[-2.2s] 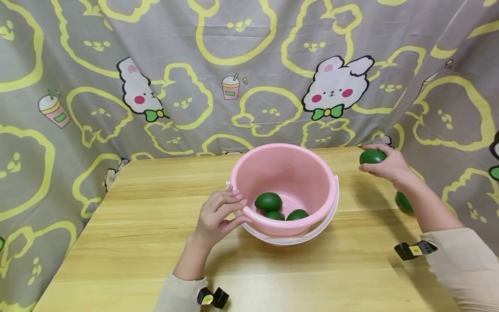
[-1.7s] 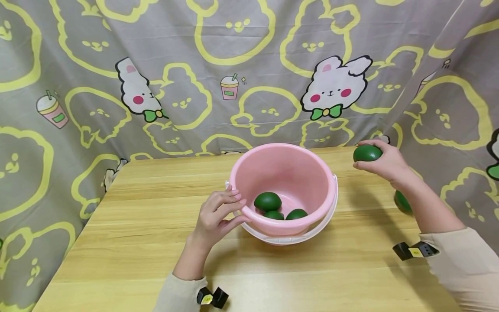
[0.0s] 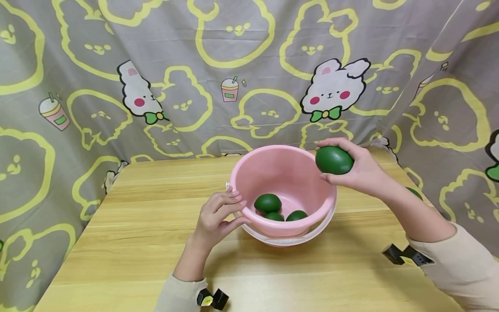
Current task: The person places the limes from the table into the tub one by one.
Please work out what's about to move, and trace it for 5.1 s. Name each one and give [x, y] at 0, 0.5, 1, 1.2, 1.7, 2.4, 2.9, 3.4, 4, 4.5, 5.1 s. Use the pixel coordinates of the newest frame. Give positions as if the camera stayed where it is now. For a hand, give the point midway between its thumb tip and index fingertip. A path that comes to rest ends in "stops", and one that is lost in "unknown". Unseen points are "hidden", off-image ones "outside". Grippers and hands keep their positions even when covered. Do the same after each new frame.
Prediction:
green lime: [334, 160] [321, 164] [313, 165] [311, 164] [283, 193] stops
right hand: [321, 160] [308, 165] [301, 166] [299, 166] [308, 159] [328, 151] [344, 148] [360, 147] [384, 144] [402, 146] [408, 155]

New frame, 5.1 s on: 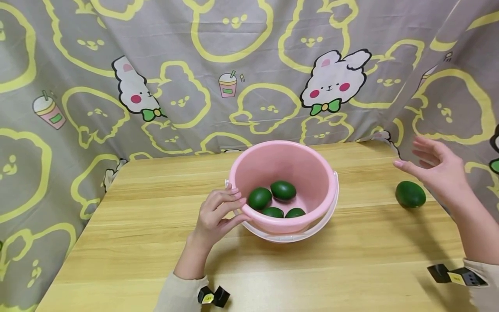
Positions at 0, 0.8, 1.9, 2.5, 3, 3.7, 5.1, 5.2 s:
green lime: [410, 194] [410, 194] [407, 191] [405, 191] [406, 189] [405, 184] [412, 167] [412, 166]
right hand: [410, 149] [413, 164] [406, 185] [403, 190] [404, 189] [399, 183] [399, 164] [398, 162]

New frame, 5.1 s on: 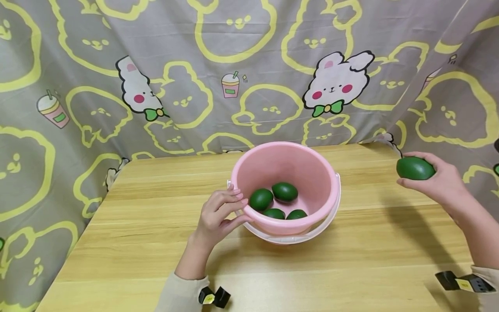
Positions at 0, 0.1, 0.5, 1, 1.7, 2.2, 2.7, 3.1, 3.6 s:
green lime: [416, 169] [415, 168] [406, 161] [389, 155] [370, 154] [345, 155] [322, 163] [313, 167] [302, 192]
right hand: [402, 166] [401, 164] [392, 159] [377, 154] [357, 155] [332, 156] [309, 166] [300, 169] unknown

